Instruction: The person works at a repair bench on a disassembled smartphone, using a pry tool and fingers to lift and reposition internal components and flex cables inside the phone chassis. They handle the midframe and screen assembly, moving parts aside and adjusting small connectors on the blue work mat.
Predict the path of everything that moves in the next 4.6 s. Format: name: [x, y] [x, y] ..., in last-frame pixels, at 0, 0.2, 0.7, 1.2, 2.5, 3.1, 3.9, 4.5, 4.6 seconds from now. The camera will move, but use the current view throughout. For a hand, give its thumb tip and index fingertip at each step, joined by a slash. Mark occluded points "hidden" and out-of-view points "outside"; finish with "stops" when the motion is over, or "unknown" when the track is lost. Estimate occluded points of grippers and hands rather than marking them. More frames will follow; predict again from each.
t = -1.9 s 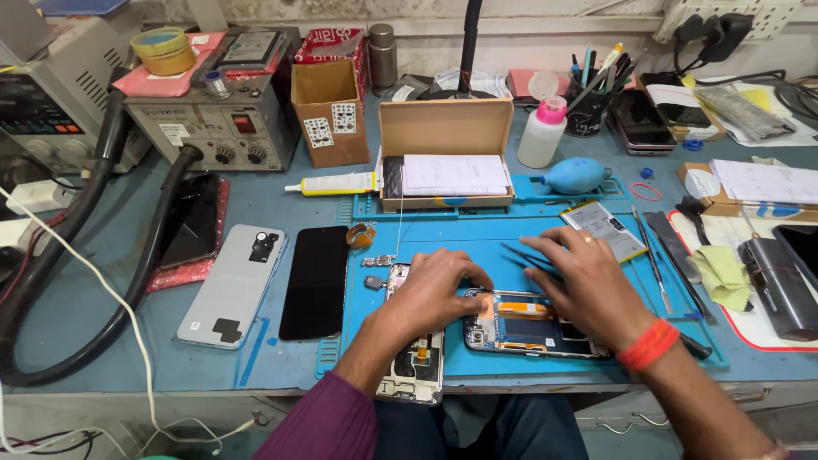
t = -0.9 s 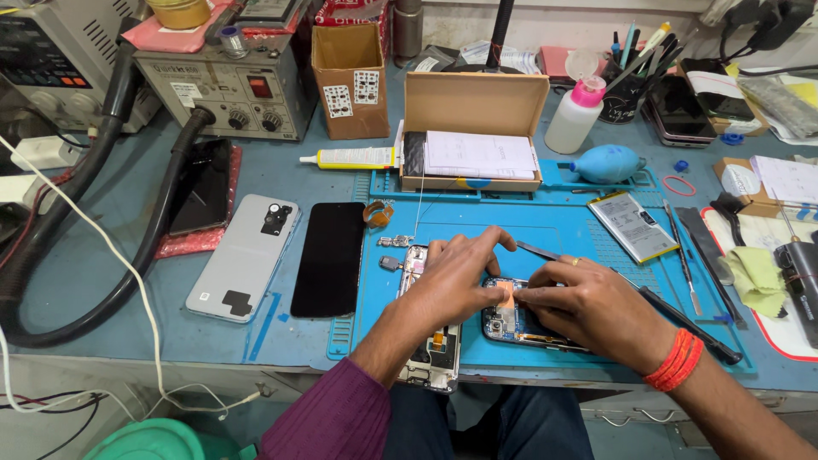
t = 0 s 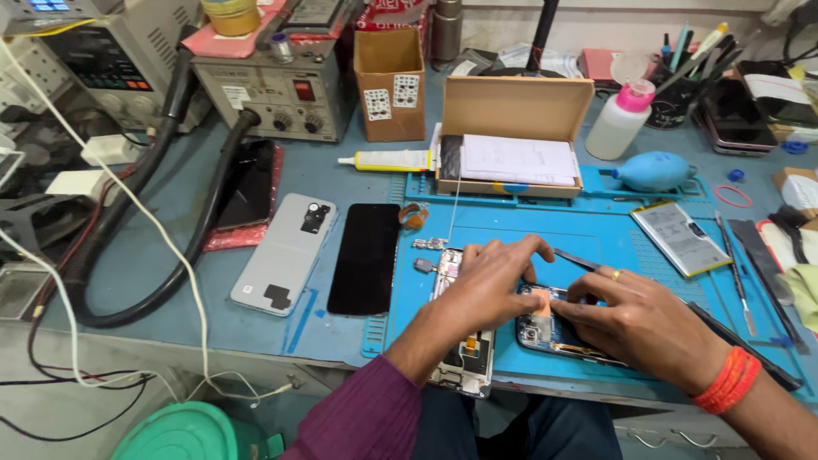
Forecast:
phone chassis with copper-shielded motherboard and orange flex cable: [575, 335] [596, 332] [624, 341] [618, 349] [595, 345] [565, 326] [574, 329] [564, 318] [559, 317]
left hand: [543, 307]/[547, 262] [566, 309]/[568, 265] [588, 315]/[592, 272] [574, 323]/[580, 276] [559, 315]/[568, 273] [550, 308]/[559, 264] [542, 307]/[560, 249] [505, 270]/[510, 238] [512, 278]/[521, 246]
right hand: [579, 329]/[549, 308] [600, 330]/[570, 307] [625, 337]/[595, 314] [616, 336]/[594, 318] [595, 343]/[578, 323] [575, 342]/[565, 322] [593, 343]/[561, 310] [573, 329]/[550, 298] [571, 328]/[547, 299]

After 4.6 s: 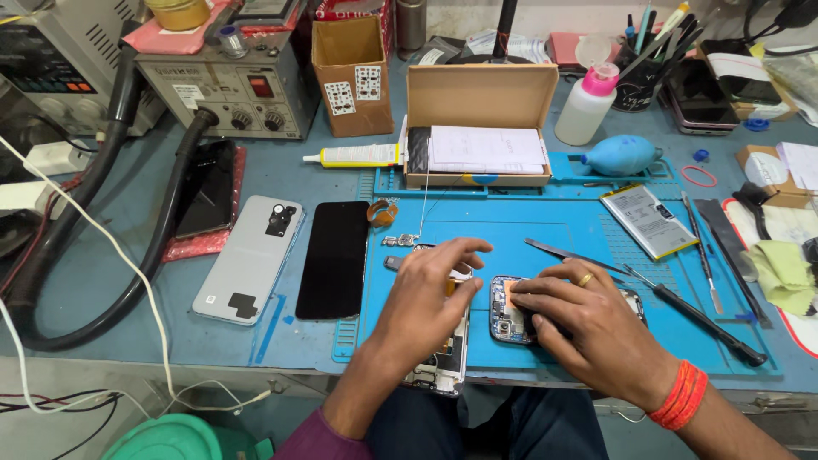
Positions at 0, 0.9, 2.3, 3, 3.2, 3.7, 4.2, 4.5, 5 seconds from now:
phone chassis with copper-shielded motherboard and orange flex cable: [527, 314] [564, 302] [531, 299] [535, 304] [543, 307] [539, 313] [543, 316] [543, 318] [539, 322]
black flat pry tool: [731, 256] [731, 256] [712, 249] [768, 294] [765, 298] [609, 387] [614, 392] [618, 393] [614, 373]
left hand: [481, 282]/[487, 251] [501, 309]/[527, 260] [490, 251]/[510, 218] [506, 250]/[517, 219] [521, 253]/[531, 231] [518, 283]/[548, 270] [535, 272]/[546, 265] [532, 270]/[549, 260] [526, 268]/[545, 250]
right hand: [538, 324]/[515, 298] [586, 351]/[596, 283] [713, 274]/[722, 265] [740, 294]/[746, 281] [759, 305]/[759, 293] [588, 372]/[581, 352] [587, 380]/[581, 354] [586, 380]/[580, 350] [569, 355]/[566, 325]

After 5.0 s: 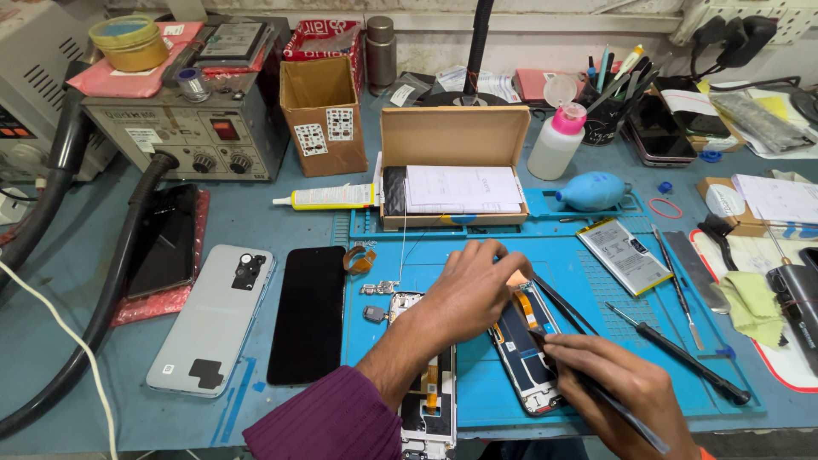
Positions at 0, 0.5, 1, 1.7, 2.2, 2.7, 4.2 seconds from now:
black flat pry tool: [601, 391] [586, 364] [581, 353] [587, 337] [609, 338] [653, 385] [665, 379]
left hand: [511, 293]/[527, 275] [515, 279]/[513, 258] [515, 284]/[515, 262] [520, 281]/[518, 261] [525, 280]/[516, 259] [529, 283]/[523, 254] [518, 295]/[525, 243]
right hand: [557, 376]/[552, 347] [548, 353]/[538, 324] [542, 341]/[533, 314] [547, 329]/[540, 307] [564, 326]/[552, 304] [602, 351]/[601, 327] [613, 338]/[615, 320]

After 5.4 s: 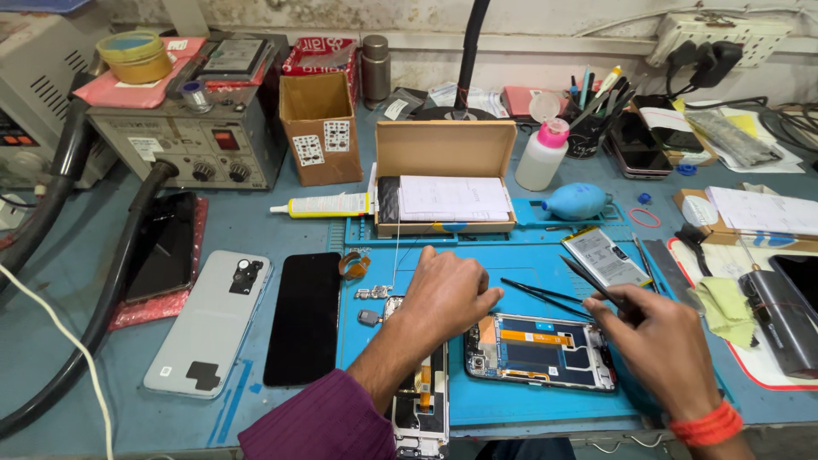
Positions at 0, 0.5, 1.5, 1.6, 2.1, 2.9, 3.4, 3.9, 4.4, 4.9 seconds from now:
phone chassis with copper-shielded motherboard and orange flex cable: [539, 351] [539, 351] [539, 351] [539, 351] [539, 351] [523, 333] [526, 332] [497, 330] stops
black flat pry tool: [606, 291] [618, 334] [634, 334] [635, 334] [628, 338] [553, 349] [597, 368] [575, 357] [583, 344] [582, 343]
left hand: [500, 295]/[479, 300] [504, 288]/[487, 291] [500, 285]/[484, 284] [501, 284]/[484, 284] [499, 280]/[484, 279] [454, 203]/[456, 211] [462, 204]/[463, 211] [463, 243]/[462, 236] [468, 251]/[466, 242] [470, 251]/[467, 244]
right hand: [590, 305]/[603, 299] [598, 328]/[604, 320] [609, 326]/[613, 329] [610, 327]/[614, 329] [598, 327]/[600, 310] [531, 377]/[555, 326] [574, 405]/[586, 357] [552, 358]/[556, 339] [565, 340]/[564, 327] [568, 342]/[566, 329]

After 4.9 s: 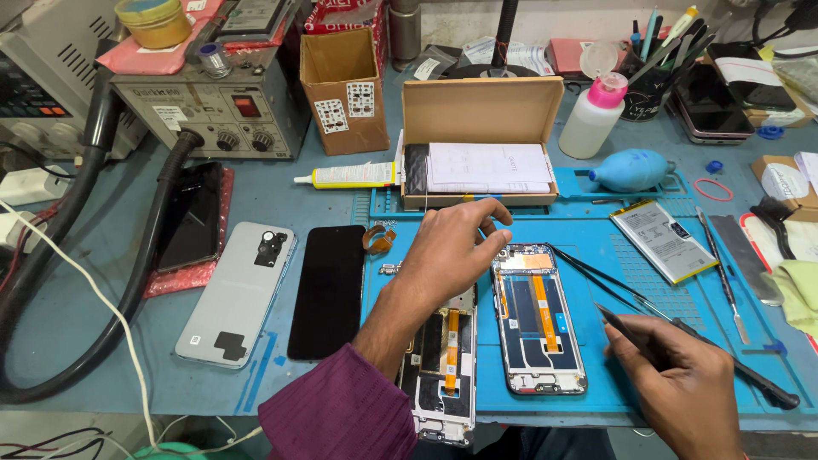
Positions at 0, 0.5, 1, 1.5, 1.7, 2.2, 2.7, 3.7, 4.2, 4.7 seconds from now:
phone chassis with copper-shielded motherboard and orange flex cable: [537, 318] [537, 318] [537, 318] [537, 318] [537, 318] [537, 318] [529, 319] [522, 314] stops
black flat pry tool: [633, 339] [640, 334] [652, 322] [633, 309] [634, 306] [636, 303] [633, 303] [606, 303] [593, 309] [576, 305]
left hand: [506, 233]/[504, 224] [507, 231]/[504, 218] [469, 175]/[476, 176] [455, 171]/[460, 173] [455, 168]/[460, 172] [461, 171]/[464, 175] [503, 271]/[528, 261] [508, 279]/[521, 239] [497, 278]/[508, 232] [498, 275]/[511, 215]
right hand: [616, 336]/[614, 322] [622, 332]/[621, 323] [628, 329]/[628, 320] [615, 320]/[615, 317] [616, 317]/[617, 314] [617, 316]/[623, 309] [618, 315]/[619, 308] [599, 319]/[606, 300] [598, 318]/[596, 290] [574, 310]/[561, 282]

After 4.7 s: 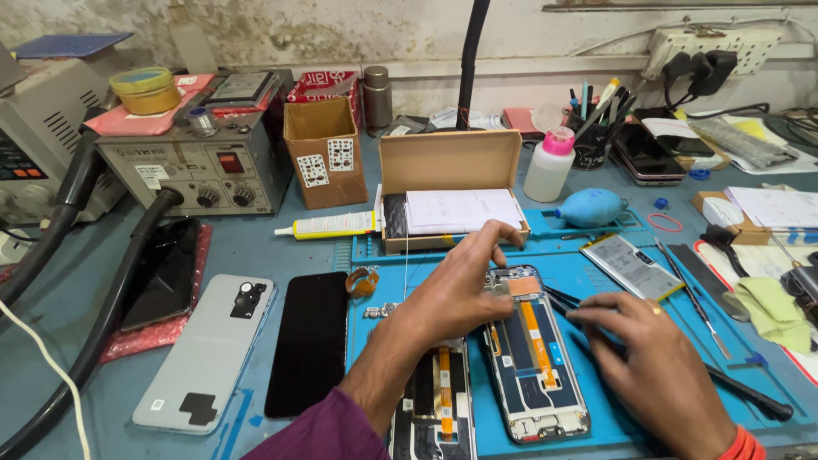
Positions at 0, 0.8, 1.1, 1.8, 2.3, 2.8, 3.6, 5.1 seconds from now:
phone chassis with copper-shielded motherboard and orange flex cable: [533, 355] [526, 335] [529, 337] [518, 340] [520, 331] [517, 327] [529, 351] [557, 370]
left hand: [512, 307]/[518, 245] [524, 262]/[515, 193] [526, 265]/[522, 201] [528, 268]/[508, 228] [520, 260]/[502, 228] [511, 254]/[501, 229] [482, 261]/[487, 243] [503, 321]/[496, 303]
right hand: [590, 340]/[573, 312] [587, 255]/[562, 256] [588, 259]/[563, 264] [542, 271]/[530, 276] [555, 247]/[538, 268] [551, 249]/[534, 261] [534, 268]/[521, 285] [591, 395]/[569, 345]

